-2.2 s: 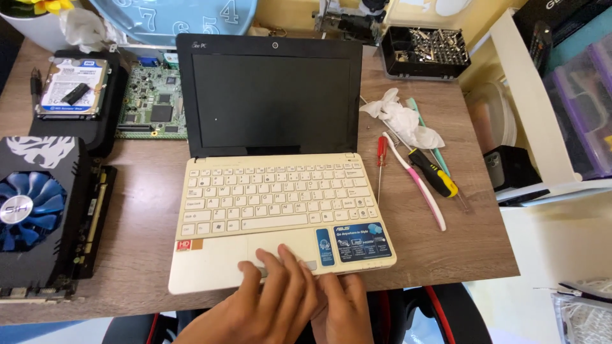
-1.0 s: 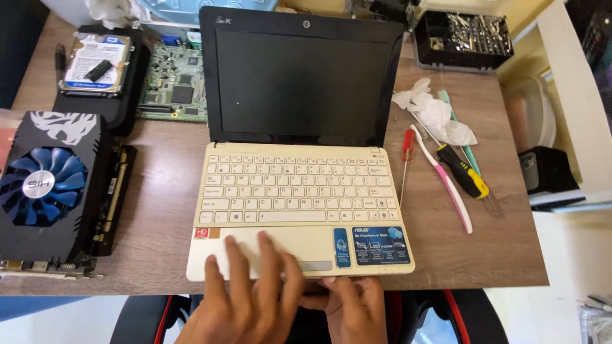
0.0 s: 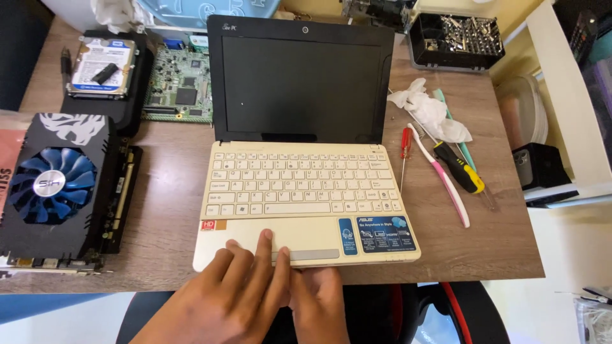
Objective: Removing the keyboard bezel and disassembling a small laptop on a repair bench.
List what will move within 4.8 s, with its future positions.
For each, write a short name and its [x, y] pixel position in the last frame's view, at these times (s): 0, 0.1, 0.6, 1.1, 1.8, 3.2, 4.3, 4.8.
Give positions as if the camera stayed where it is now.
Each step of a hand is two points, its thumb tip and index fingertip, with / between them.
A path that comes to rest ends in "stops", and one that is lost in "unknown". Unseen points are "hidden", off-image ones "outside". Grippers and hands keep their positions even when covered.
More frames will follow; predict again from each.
left hand: [281, 292]/[285, 253] [279, 292]/[285, 253] [275, 276]/[284, 251] [211, 295]/[215, 252] [181, 249]/[202, 218] [203, 255]/[234, 209] [233, 185]/[218, 164] [210, 188]/[207, 169]
right hand: [285, 263]/[283, 235] [287, 265]/[283, 240] [292, 263]/[299, 239] [287, 272]/[297, 239] [292, 265]/[288, 244] [290, 268]/[299, 244] [288, 288]/[288, 278] [234, 174]/[216, 162]

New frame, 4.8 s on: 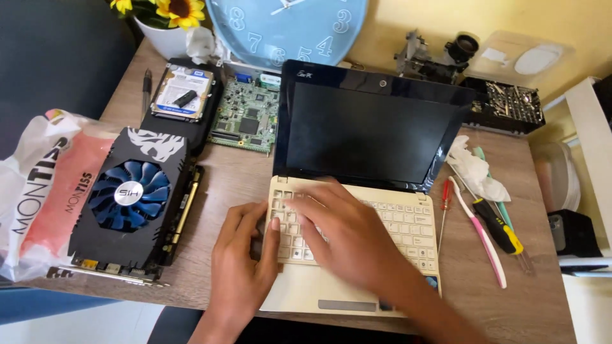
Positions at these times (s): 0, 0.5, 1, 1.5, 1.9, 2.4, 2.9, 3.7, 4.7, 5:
cream plastic keyboard bezel: [368, 218] [347, 231] [345, 231] [337, 224] [319, 224] [352, 209] [394, 157] [562, 97] [490, 167] [490, 170]
left hand: [274, 223]/[270, 204] [313, 311]/[262, 241] [312, 313]/[262, 241] [308, 314]/[259, 243] [308, 315]/[261, 240] [310, 316]/[264, 241] [308, 249]/[283, 204] [286, 174]/[273, 147] [275, 128]/[267, 158] [273, 129]/[261, 165]
right hand: [302, 215]/[287, 201] [273, 221]/[284, 209] [280, 242]/[281, 208] [267, 276]/[264, 247] [286, 260]/[273, 236] [322, 224]/[319, 216] [400, 158]/[377, 135] outside [478, 200]/[493, 187] [377, 250]/[396, 203]

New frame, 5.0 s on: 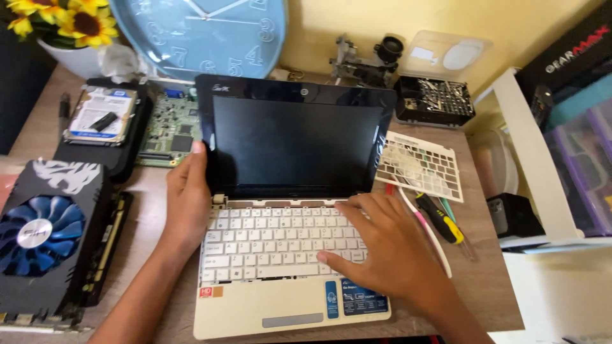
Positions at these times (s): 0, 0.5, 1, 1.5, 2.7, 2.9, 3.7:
cream plastic keyboard bezel: [419, 166] [419, 166] [419, 166] [419, 166] [420, 158] [438, 143] [555, 118]
white laptop keyboard: [287, 244] [292, 242] [361, 213] [330, 209] [298, 241] [297, 242] [317, 236]
left hand: [199, 145]/[190, 184] [199, 142]/[222, 152] [208, 147]/[211, 179] [213, 171]/[198, 136] [231, 220]/[219, 199] [234, 223]/[221, 199] [232, 261]/[199, 218]
right hand: [320, 258]/[337, 208] [331, 238]/[349, 221] [406, 195]/[428, 186] [367, 211]/[370, 189] [421, 186]/[416, 170] [464, 159]/[455, 145] [605, 175]/[591, 168]

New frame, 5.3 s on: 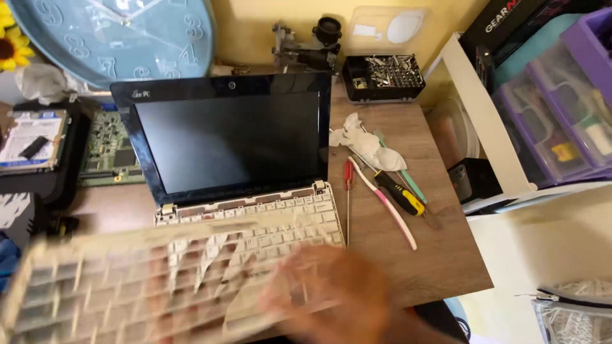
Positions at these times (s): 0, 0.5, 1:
cream plastic keyboard bezel: [172, 282] [173, 273] [173, 264]
right hand: [272, 303]/[279, 285] [399, 186]/[406, 190] [386, 210]/[392, 220]

